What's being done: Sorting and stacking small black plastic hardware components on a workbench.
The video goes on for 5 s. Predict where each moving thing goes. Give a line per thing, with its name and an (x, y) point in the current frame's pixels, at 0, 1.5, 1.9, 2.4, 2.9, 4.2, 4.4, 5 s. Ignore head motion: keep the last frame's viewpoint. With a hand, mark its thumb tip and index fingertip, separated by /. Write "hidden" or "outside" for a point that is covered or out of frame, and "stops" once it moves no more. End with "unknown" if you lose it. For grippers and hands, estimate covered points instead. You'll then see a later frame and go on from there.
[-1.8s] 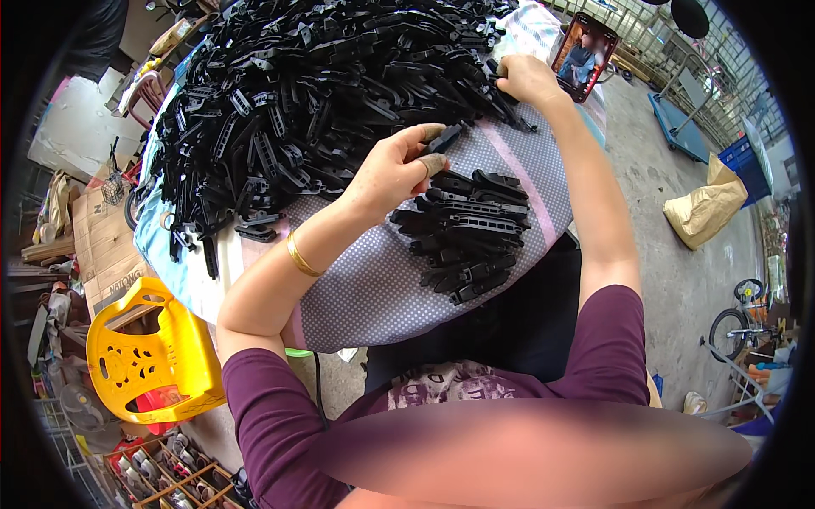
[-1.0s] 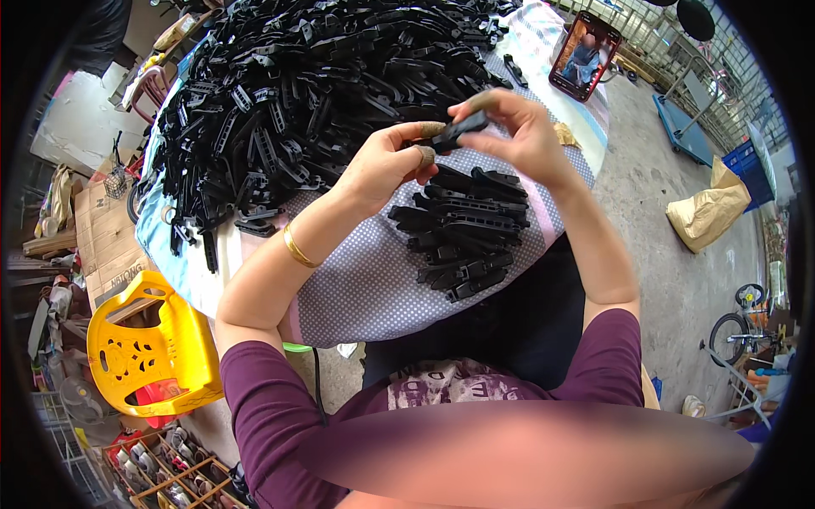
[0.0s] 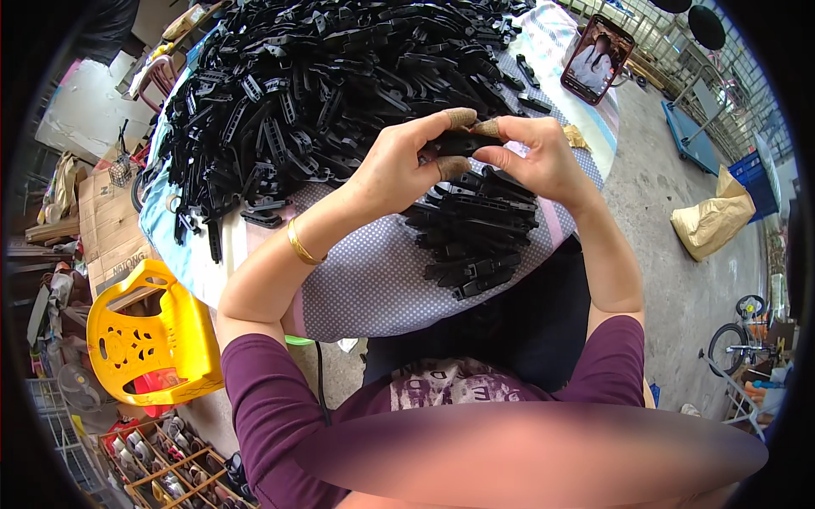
black plastic clip part: hidden (450, 134) (450, 140) (463, 140) (478, 183) hidden hidden hidden
black plastic clip part: hidden (508, 97) (464, 140) (473, 138) (482, 182) hidden hidden hidden
black plastic clip part: hidden hidden hidden hidden hidden (446, 123) (443, 125) (454, 141)
left hand: (458, 166)/(467, 116) (425, 109)/(446, 119) (450, 144)/(454, 125) (461, 156)/(472, 118) (481, 194)/(492, 162) (450, 138)/(445, 109) (446, 134)/(444, 108) (464, 165)/(472, 125)
right hand: (481, 160)/(473, 134) (514, 113)/(510, 93) (471, 154)/(459, 131) (478, 159)/(471, 132) (527, 126)/(535, 113) (466, 114)/(463, 115) (457, 125)/(462, 119) (492, 141)/(477, 107)

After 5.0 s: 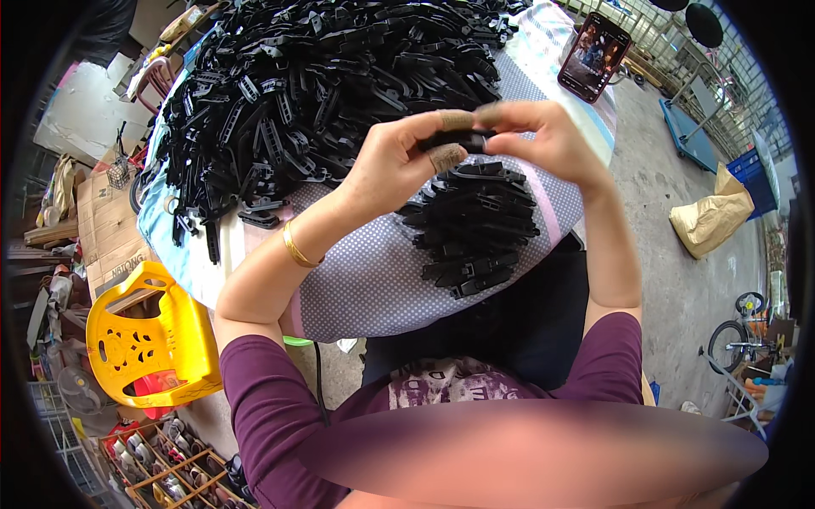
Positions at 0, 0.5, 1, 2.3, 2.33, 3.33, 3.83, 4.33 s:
black plastic clip part: (455, 140) (478, 189) (478, 198) (478, 198) (478, 198) hidden hidden hidden
left hand: (465, 163)/(472, 123) (487, 209)/(504, 171) (445, 126)/(451, 115) (455, 144)/(454, 107) (457, 146)/(455, 105) (478, 160)/(483, 132) (436, 106)/(442, 100) (433, 131)/(430, 107)
right hand: (492, 139)/(478, 106) (519, 107)/(521, 96) (486, 100)/(489, 94) (476, 136)/(478, 104) (480, 133)/(486, 97) (480, 81)/(483, 78) (488, 130)/(504, 108) (452, 111)/(442, 84)

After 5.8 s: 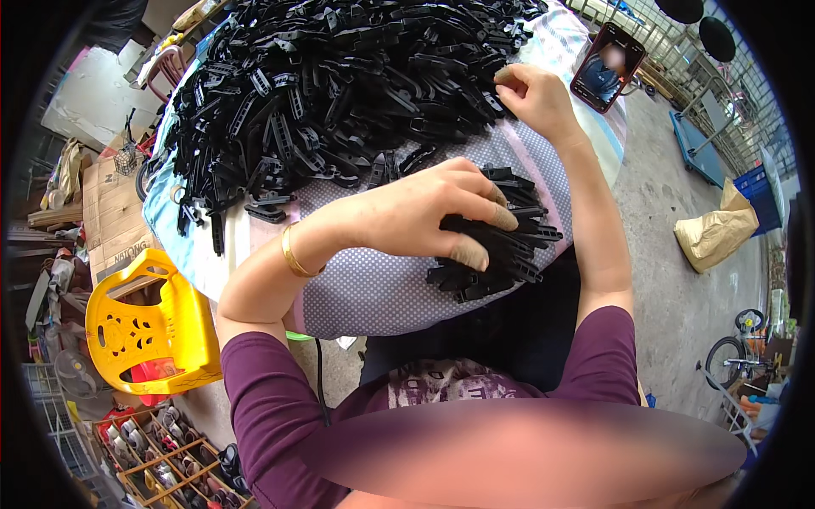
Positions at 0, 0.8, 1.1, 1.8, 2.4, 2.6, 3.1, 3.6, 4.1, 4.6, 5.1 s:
black plastic clip part: hidden (479, 77) (464, 72) (435, 107) (439, 114) (440, 114) (452, 149) (433, 114) (472, 218) (489, 222) (489, 222)
left hand: (478, 256)/(510, 218) (446, 87)/(457, 71) (439, 71)/(430, 53) (430, 118)/(432, 92) (440, 125)/(447, 91) (442, 125)/(449, 93) (467, 162)/(476, 126) (441, 123)/(440, 92) (476, 250)/(505, 207) (434, 104)/(443, 93) (414, 94)/(423, 87)
right hand: (492, 88)/(496, 82) (482, 100)/(491, 87) (478, 87)/(490, 73) (448, 119)/(447, 101) (448, 137)/(438, 102) (454, 126)/(443, 94) (454, 78)/(449, 56) (455, 134)/(449, 119) (499, 95)/(507, 90) (460, 118)/(455, 102) (509, 109)/(514, 92)

